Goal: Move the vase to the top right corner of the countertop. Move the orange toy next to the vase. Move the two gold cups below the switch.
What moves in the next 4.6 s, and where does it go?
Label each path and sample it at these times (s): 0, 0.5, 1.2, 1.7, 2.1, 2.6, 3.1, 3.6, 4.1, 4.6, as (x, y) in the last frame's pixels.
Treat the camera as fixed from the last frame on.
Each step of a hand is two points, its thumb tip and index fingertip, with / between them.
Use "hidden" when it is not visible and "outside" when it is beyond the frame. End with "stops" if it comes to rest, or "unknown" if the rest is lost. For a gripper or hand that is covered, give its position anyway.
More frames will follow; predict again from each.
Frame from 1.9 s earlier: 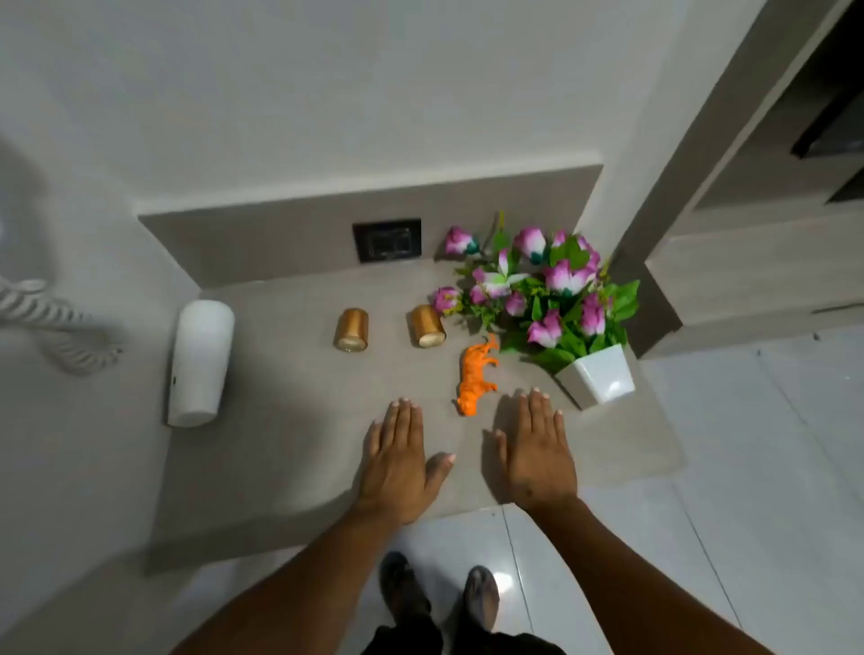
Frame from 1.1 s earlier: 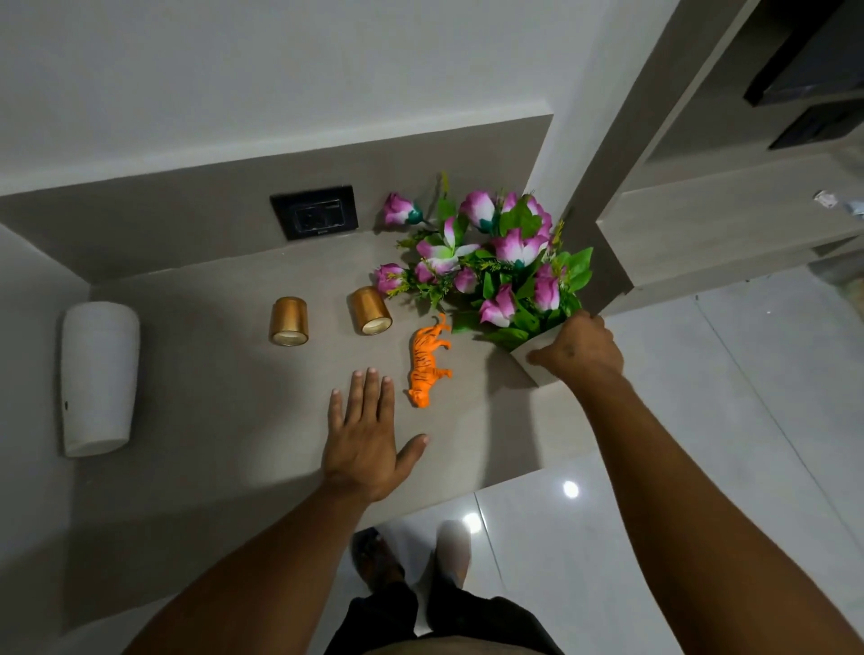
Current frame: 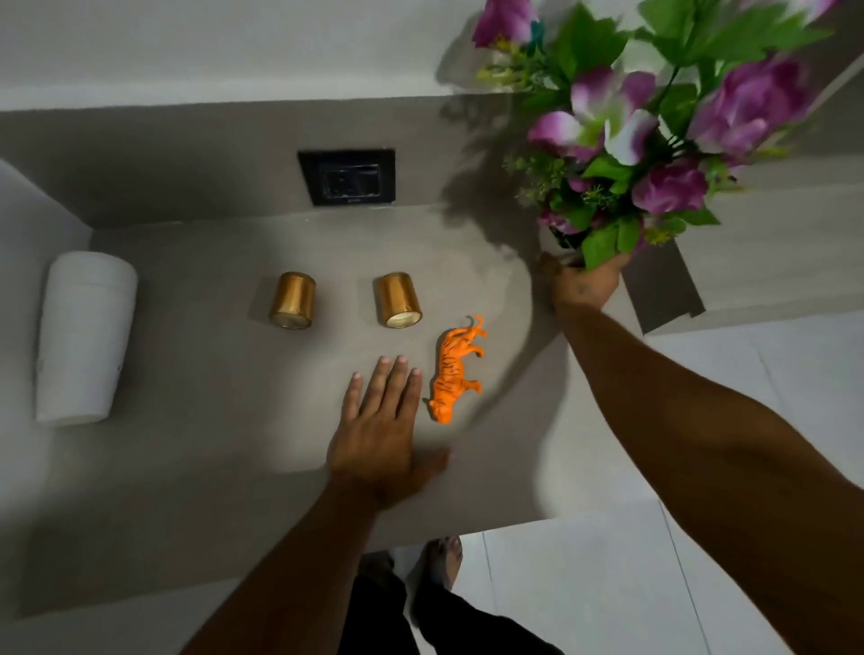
white vase with purple flowers: (570, 243) (571, 226) stops
orange toy tiger: (452, 370) (452, 370) (452, 370) (452, 366) (465, 338) (509, 293) (512, 254) stops
left hand: (448, 446)/(412, 371) (449, 445)/(413, 373) (446, 441)/(411, 370) (443, 453)/(397, 376) (443, 449)/(397, 373) (441, 446)/(397, 372) (439, 445)/(397, 372) (432, 434)/(398, 373) (392, 439)/(329, 389) (325, 314)/(295, 291)
right hand: (541, 257)/(608, 240) (549, 228)/(608, 225) (516, 356)/(535, 329) (450, 433)/(429, 390) (461, 389)/(460, 361) (497, 328)/(511, 315) (504, 284)/(514, 276) (476, 362)/(501, 330) (421, 408)/(470, 361) (372, 296)/(406, 270)

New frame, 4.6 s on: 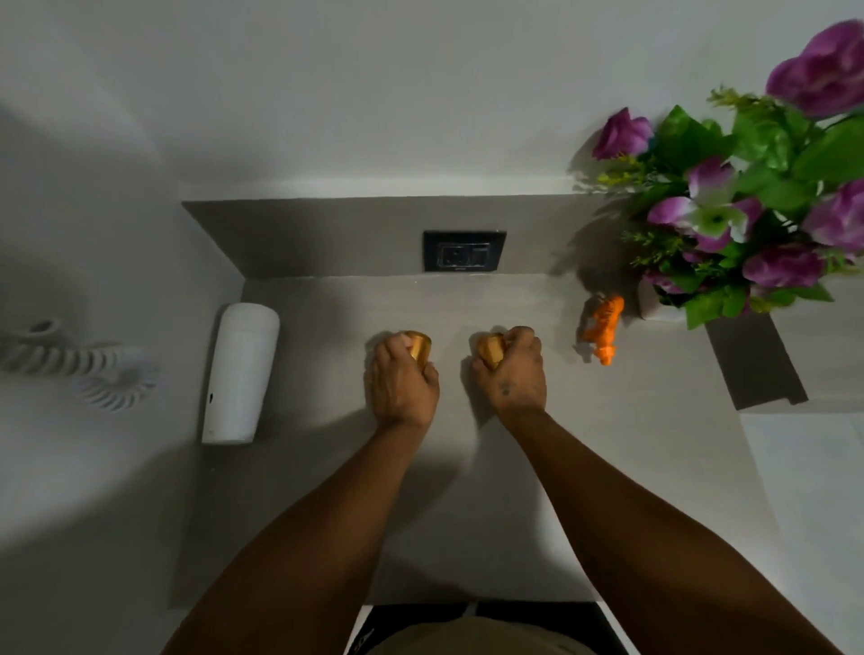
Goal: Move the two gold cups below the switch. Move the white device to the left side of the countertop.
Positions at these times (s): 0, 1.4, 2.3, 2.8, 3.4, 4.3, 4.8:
gold candle cup: (416, 347) (415, 296) stops
gold candle cup: (491, 348) (506, 299) stops
white air freshener dispenser: (240, 373) (240, 373) (240, 373) (240, 373) (246, 339) (230, 269) (223, 257)
left hand: (431, 369)/(408, 347) (435, 315)/(406, 292) (404, 370)/(374, 342) (340, 420)/(287, 363) (263, 371)/(261, 334) (250, 253)/(236, 220) (247, 244)/(233, 207)
right hand: (472, 356)/(505, 335) (479, 314)/(511, 296) (423, 416)/(450, 375) (420, 425)/(446, 377) (420, 428)/(444, 382) stops

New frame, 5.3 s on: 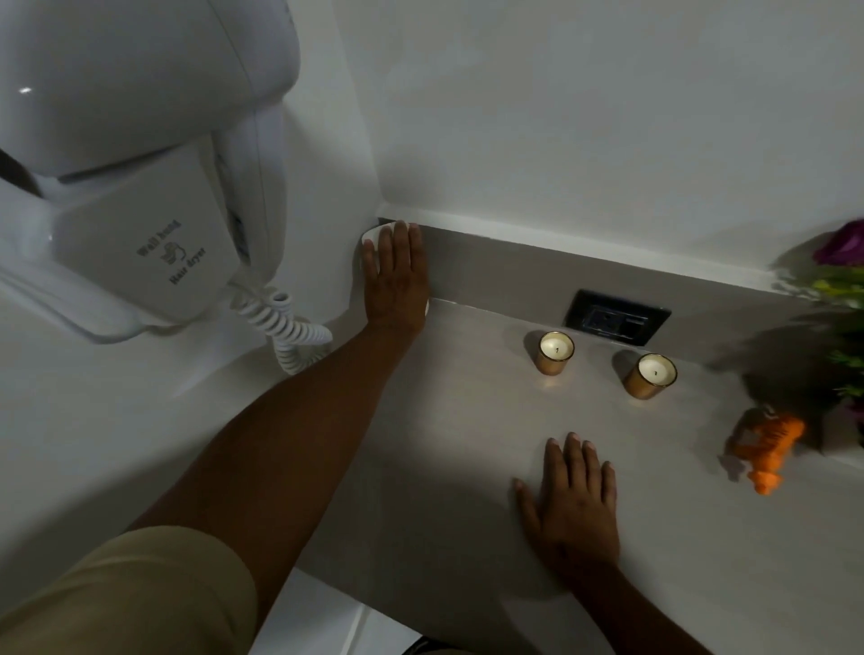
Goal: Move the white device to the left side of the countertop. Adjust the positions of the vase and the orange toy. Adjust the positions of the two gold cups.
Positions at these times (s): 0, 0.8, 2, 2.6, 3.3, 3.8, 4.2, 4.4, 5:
white vase with purple flowers: (842, 428) (842, 428) outside (856, 441) stops
orange toy tiger: (769, 451) (769, 451) (769, 451) (774, 450) (744, 430) stops
left hand: (410, 275)/(408, 234) (606, 509)/(580, 433) (610, 508)/(590, 434) (611, 508)/(590, 435) (611, 507)/(590, 435) (559, 490)/(540, 423) (562, 456)/(522, 384) (566, 414)/(518, 353) (567, 362)/(533, 327)
right hand: (519, 481)/(555, 444) (651, 530)/(690, 500) (828, 448)/outside (747, 466)/(806, 440) (716, 452)/(764, 419) (590, 522)/(642, 495) (589, 443)/(654, 424) (611, 393)/(679, 384) (622, 374)/(658, 369)

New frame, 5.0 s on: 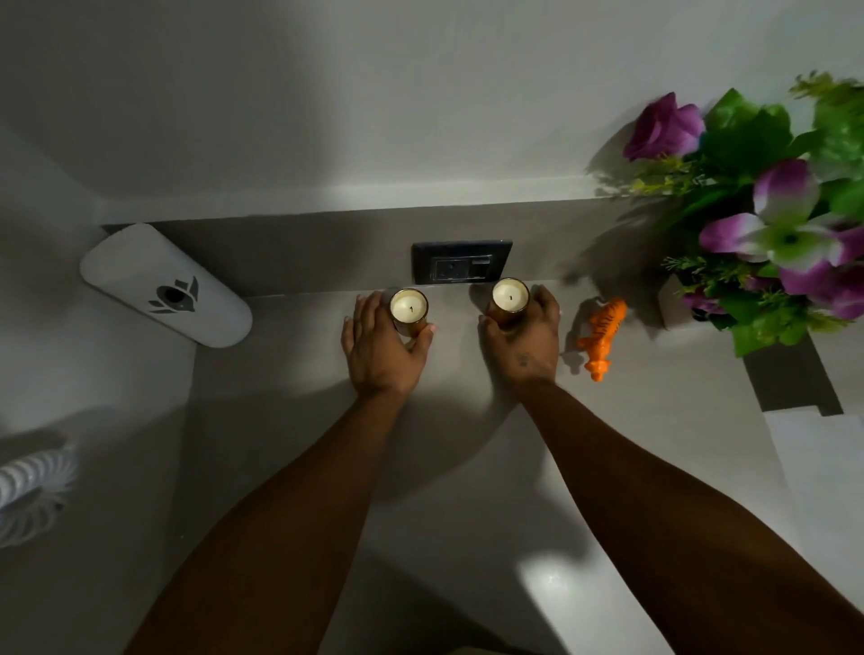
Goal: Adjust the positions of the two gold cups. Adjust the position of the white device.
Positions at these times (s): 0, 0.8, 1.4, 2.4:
left hand: (429, 324)/(382, 295) (429, 322)/(380, 293) (425, 353)/(368, 317) (173, 303)/(140, 248)
right hand: (485, 317)/(517, 297) (491, 318)/(519, 299) (458, 381)/(506, 344) (417, 481)/(449, 415)

